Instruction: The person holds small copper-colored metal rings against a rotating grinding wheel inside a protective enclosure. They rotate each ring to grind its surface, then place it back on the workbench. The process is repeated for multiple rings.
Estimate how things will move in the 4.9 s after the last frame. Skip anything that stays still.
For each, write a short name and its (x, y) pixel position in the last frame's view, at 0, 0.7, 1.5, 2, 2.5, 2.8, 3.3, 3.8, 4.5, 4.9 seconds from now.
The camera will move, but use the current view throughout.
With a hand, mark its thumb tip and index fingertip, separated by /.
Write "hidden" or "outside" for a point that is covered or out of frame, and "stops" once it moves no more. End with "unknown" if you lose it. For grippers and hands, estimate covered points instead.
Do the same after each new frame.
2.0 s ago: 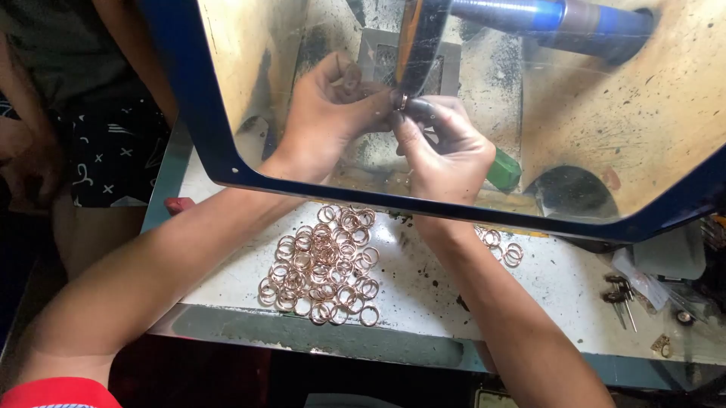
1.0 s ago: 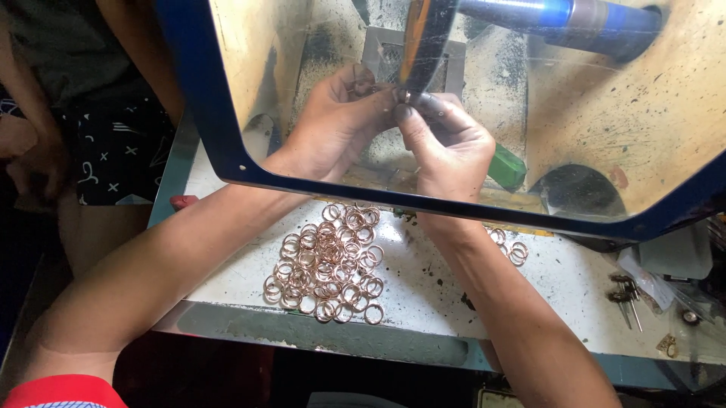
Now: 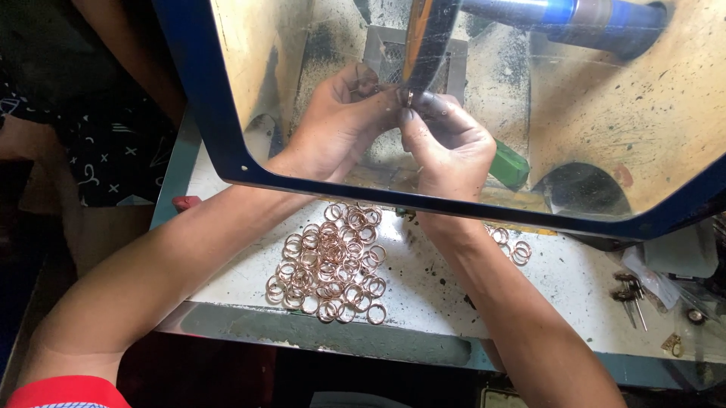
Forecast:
left hand: (401, 98)/(386, 91) (403, 95)/(388, 96) (396, 117)/(395, 93) (394, 121)/(392, 86) (392, 114)/(391, 78) (397, 110)/(399, 89) (389, 118)/(396, 92) (394, 108)/(391, 93) (395, 104)/(385, 104) (393, 97)/(392, 74)
right hand: (401, 110)/(408, 95) (403, 104)/(408, 94) (402, 120)/(412, 113) (400, 118)/(404, 99) (395, 112)/(397, 97) (410, 111)/(405, 98) (396, 125)/(417, 93) (412, 110)/(414, 106) (416, 107)/(406, 102) (404, 107)/(399, 91)

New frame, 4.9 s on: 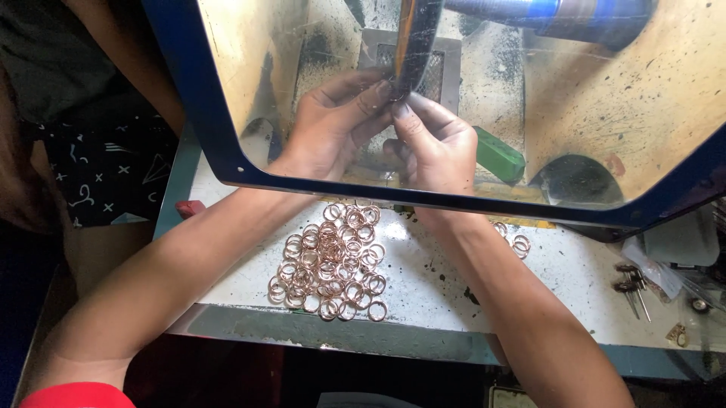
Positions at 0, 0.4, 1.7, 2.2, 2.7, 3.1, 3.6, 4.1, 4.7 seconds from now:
copper-colored metal ring: (396, 97) (404, 99) (404, 100) (472, 237) hidden hidden hidden hidden hidden
copper-colored metal ring: hidden hidden hidden hidden hidden (359, 204) (396, 118) (402, 94) (391, 106)
left hand: (384, 97)/(383, 75) (390, 102)/(380, 97) (392, 109)/(379, 106) (371, 97)/(379, 98) (359, 88)/(379, 104) (363, 94)/(384, 110) (383, 114)/(387, 104) (391, 95)/(380, 76) (376, 107)/(383, 96)
right hand: (396, 106)/(391, 91) (410, 100)/(399, 95) (404, 103)/(395, 103) (496, 244)/(474, 227) (377, 219)/(374, 203) (369, 209)/(365, 196) (397, 122)/(396, 125) (398, 100)/(402, 86) (392, 122)/(393, 101)

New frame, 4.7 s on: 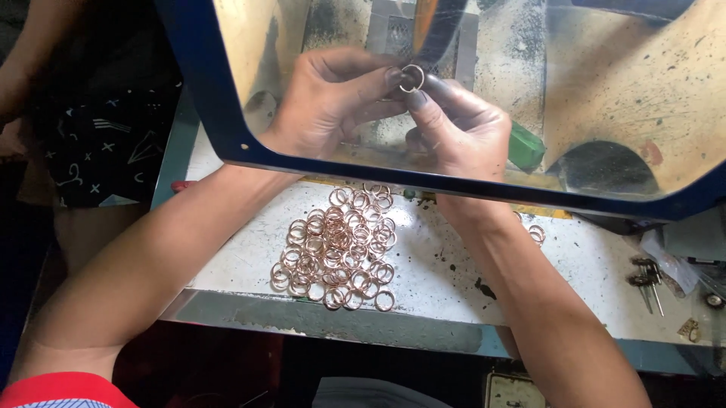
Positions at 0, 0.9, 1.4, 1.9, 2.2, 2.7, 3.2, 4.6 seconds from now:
copper-colored metal ring: (411, 78) (419, 68) (420, 67) (419, 68) (415, 78) (421, 78) (410, 62) (416, 74)
left hand: (395, 79)/(402, 67) (409, 68)/(406, 63) (415, 72)/(383, 55) (412, 66)/(382, 50) (403, 88)/(388, 42) (408, 79)/(380, 63) (411, 56)/(375, 44) (406, 87)/(413, 60)
right hand: (411, 97)/(411, 74) (422, 73)/(412, 66) (418, 79)/(421, 60) (416, 75)/(421, 60) (412, 96)/(410, 77) (418, 93)/(416, 79) (411, 68)/(409, 61) (410, 88)/(409, 72)

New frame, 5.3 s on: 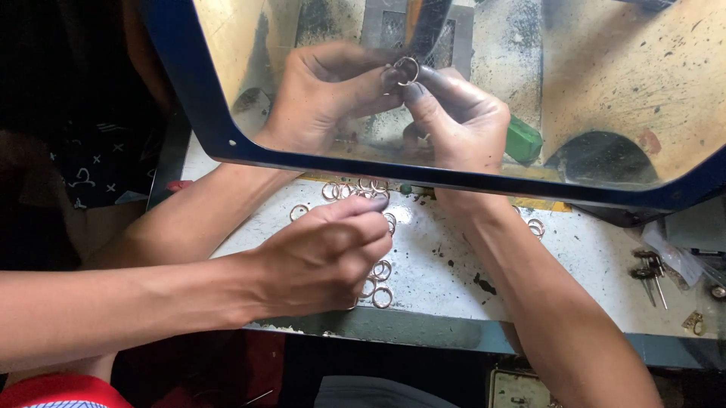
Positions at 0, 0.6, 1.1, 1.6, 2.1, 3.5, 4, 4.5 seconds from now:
left hand: (393, 80)/(396, 60) (393, 77)/(398, 55) (395, 71)/(394, 31) (394, 64)/(381, 54) (396, 66)/(393, 59) (391, 94)/(395, 49) (403, 83)/(394, 54) (400, 93)/(395, 57)
right hand: (404, 84)/(402, 64) (406, 85)/(407, 68) (401, 80)/(402, 54) (406, 69)/(399, 55) (415, 67)/(406, 56) (397, 96)/(399, 74) (415, 78)/(409, 66) (403, 90)/(394, 79)

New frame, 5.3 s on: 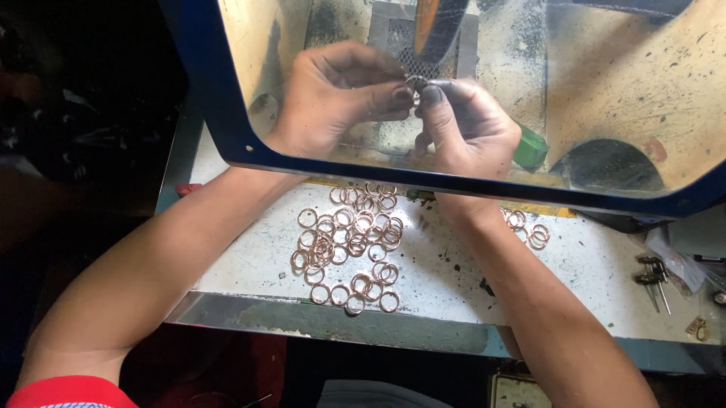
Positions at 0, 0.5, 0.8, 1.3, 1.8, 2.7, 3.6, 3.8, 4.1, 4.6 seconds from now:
copper-colored metal ring: (416, 87) (412, 64) (412, 78) (411, 65) (418, 66) (425, 71) (423, 86) (423, 88) (423, 77) (418, 77)
left hand: (407, 97)/(401, 73) (402, 63)/(397, 47) (401, 90)/(406, 64) (407, 62)/(397, 61) (411, 71)/(404, 68) (420, 75)/(396, 48) (413, 102)/(415, 48) (413, 102)/(419, 69) (408, 82)/(406, 71) (403, 78)/(409, 67)
right hand: (430, 91)/(423, 91) (411, 73)/(403, 60) (408, 94)/(407, 71) (411, 76)/(406, 60) (426, 75)/(418, 63) (423, 76)/(421, 63) (422, 107)/(418, 86) (422, 108)/(418, 85) (434, 89)/(420, 75) (420, 91)/(414, 76)

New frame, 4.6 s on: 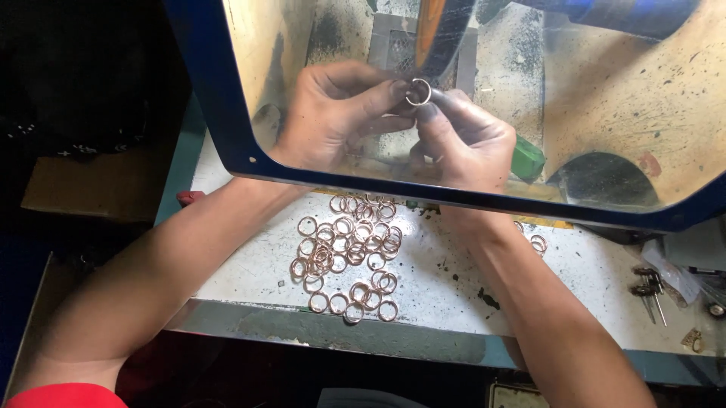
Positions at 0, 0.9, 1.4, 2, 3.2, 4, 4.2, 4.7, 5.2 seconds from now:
left hand: (404, 93)/(409, 83) (418, 93)/(405, 90) (423, 92)/(411, 87) (417, 85)/(404, 63) (415, 79)/(402, 69) (408, 91)/(401, 80) (420, 106)/(413, 76) (418, 104)/(407, 75) (419, 90)/(409, 67)
right hand: (419, 105)/(413, 90) (432, 93)/(423, 82) (416, 96)/(420, 80) (412, 90)/(415, 71) (420, 87)/(414, 75) (417, 99)/(411, 89) (432, 100)/(420, 90) (434, 105)/(413, 98) (427, 91)/(429, 81)

